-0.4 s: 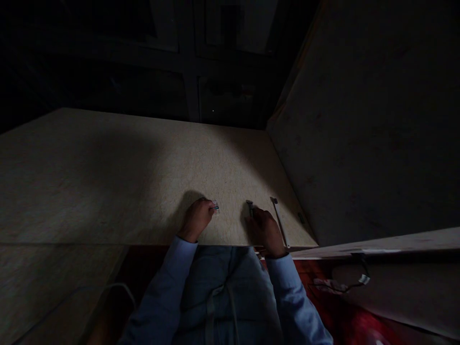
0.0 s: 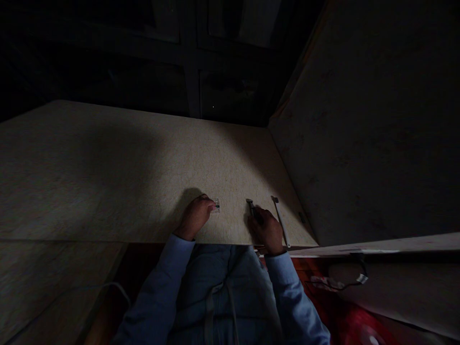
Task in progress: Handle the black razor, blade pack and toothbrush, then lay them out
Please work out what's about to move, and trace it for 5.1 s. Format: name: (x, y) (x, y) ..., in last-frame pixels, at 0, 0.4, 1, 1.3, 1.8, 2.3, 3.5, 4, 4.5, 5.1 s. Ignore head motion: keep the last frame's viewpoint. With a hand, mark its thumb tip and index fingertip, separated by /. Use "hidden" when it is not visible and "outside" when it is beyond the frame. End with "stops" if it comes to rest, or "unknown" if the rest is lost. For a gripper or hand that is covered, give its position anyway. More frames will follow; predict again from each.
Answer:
black and silver razor handle: (252, 212) (253, 212) (257, 214) (264, 226) (280, 213) (273, 213) (278, 199) (251, 205) (250, 207) (251, 209)
razor blade cartridge: (216, 206) (216, 205) (233, 209) (244, 206) (260, 206) hidden (242, 200) (242, 201) (245, 201) (246, 203)
left hand: (212, 207)/(217, 211) (212, 203)/(216, 207) (234, 209)/(230, 209) (250, 214)/(240, 207) (261, 212)/(257, 207) (261, 210)/(256, 201) (238, 203)/(246, 192) (242, 208)/(242, 191) (246, 210)/(244, 193) (247, 211)/(247, 193)
right hand: (251, 216)/(254, 208) (251, 216)/(253, 210) (256, 220)/(255, 216) (263, 232)/(261, 228) (264, 212)/(262, 207) (259, 208)/(256, 200) (280, 202)/(265, 195) (256, 211)/(249, 203) (254, 212)/(248, 205) (254, 213)/(248, 207)

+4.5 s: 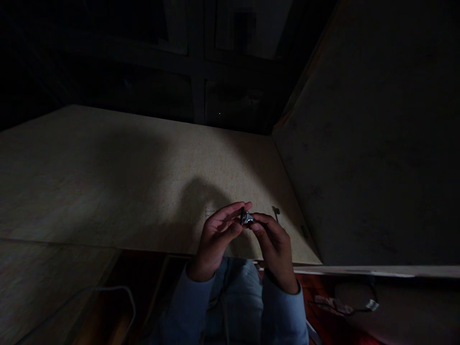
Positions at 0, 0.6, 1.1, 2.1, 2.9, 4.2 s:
black and silver razor handle: (248, 219) (249, 221) (251, 222) (263, 221) (256, 224) (270, 232)
razor blade cartridge: (242, 214) (243, 215) (246, 217) (258, 212) (249, 217) (264, 216)
left hand: (242, 224)/(242, 205) (244, 225)/(245, 205) (249, 228)/(249, 208) (241, 216)/(242, 214) (253, 226)/(246, 212) (255, 224)/(252, 213)
right hand: (252, 225)/(246, 218) (252, 226)/(245, 220) (253, 227)/(246, 219) (265, 223)/(259, 222) (258, 225)/(250, 223) (269, 236)/(266, 230)

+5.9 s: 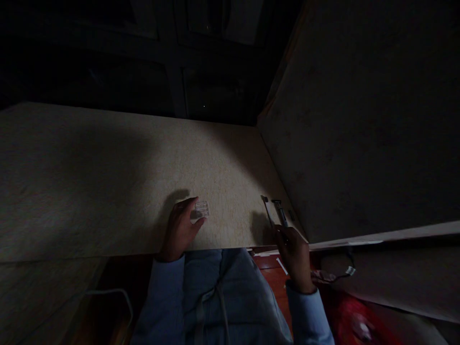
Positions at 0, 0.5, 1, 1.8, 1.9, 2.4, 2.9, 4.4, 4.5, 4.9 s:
clear plastic blade case: (201, 209) (202, 209) (210, 214) (218, 217) (218, 217) (231, 226) (240, 224) hidden hidden hidden
left hand: (202, 216)/(200, 198) (201, 216)/(200, 202) (207, 220)/(207, 203) (217, 225)/(217, 206) (218, 225)/(218, 207) (227, 230)/(229, 210) (235, 230)/(241, 210) (231, 224)/(234, 217) stops
right hand: (277, 232)/(273, 228) (259, 241)/(254, 238) (252, 243)/(248, 242) (243, 248)/(238, 247) (242, 249)/(238, 247) (242, 240)/(240, 231) (239, 228)/(243, 215) (287, 209)/(288, 210) unknown

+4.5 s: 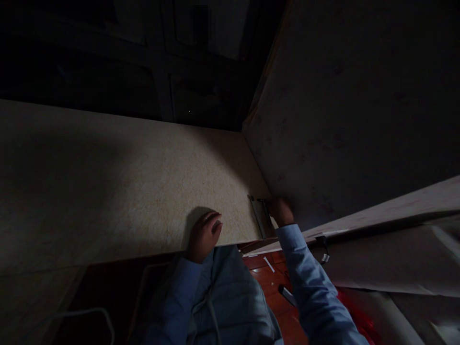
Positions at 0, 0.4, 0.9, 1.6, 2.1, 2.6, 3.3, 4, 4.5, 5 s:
left hand: (220, 223)/(223, 217) (220, 222)/(223, 216) (220, 222)/(223, 217) (219, 222)/(222, 217) (199, 213)/(205, 212) unknown

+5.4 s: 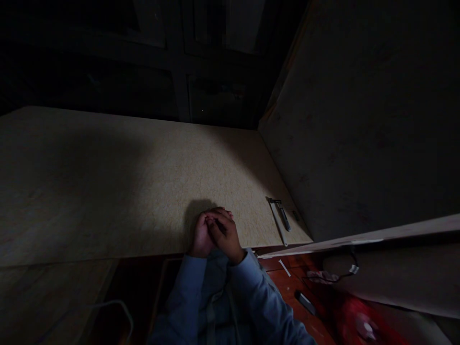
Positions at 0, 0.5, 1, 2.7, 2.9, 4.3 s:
black and silver razor handle: (284, 216) (284, 216) (284, 215) (227, 215) (226, 220) (228, 223)
razor blade cartridge: (277, 201) (277, 201) (278, 201) (224, 200) (224, 201) (235, 207)
left hand: (212, 211)/(221, 211) (216, 210)/(223, 210) (213, 211)/(218, 208) (230, 216)/(230, 210) (225, 216)/(226, 207) (231, 217)/(228, 213)
right hand: (210, 220)/(203, 216) (219, 229)/(212, 223) (285, 215)/(281, 211) (232, 227)/(231, 221) (233, 228)/(230, 222) (295, 215)/(287, 212)

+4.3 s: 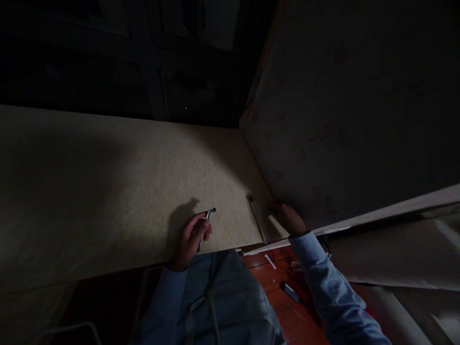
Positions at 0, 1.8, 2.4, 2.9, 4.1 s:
black and silver razor handle: (204, 227) (186, 217) (182, 219) stops
razor blade cartridge: (213, 210) (186, 206) stops
clear plastic blade case: hidden hidden (230, 210) (214, 221) (212, 222)
dark razor blade cartridge: hidden hidden (228, 211) (210, 222) (209, 223)
left hand: (208, 221)/(207, 216) (188, 216)/(186, 206) (201, 214)/(196, 205) (212, 217)/(210, 214) (213, 221)/(212, 216)
right hand: (275, 211)/(267, 209) (269, 200)/(263, 202) (232, 217)/(224, 204) (212, 229)/(209, 215) (217, 221)/(216, 216)

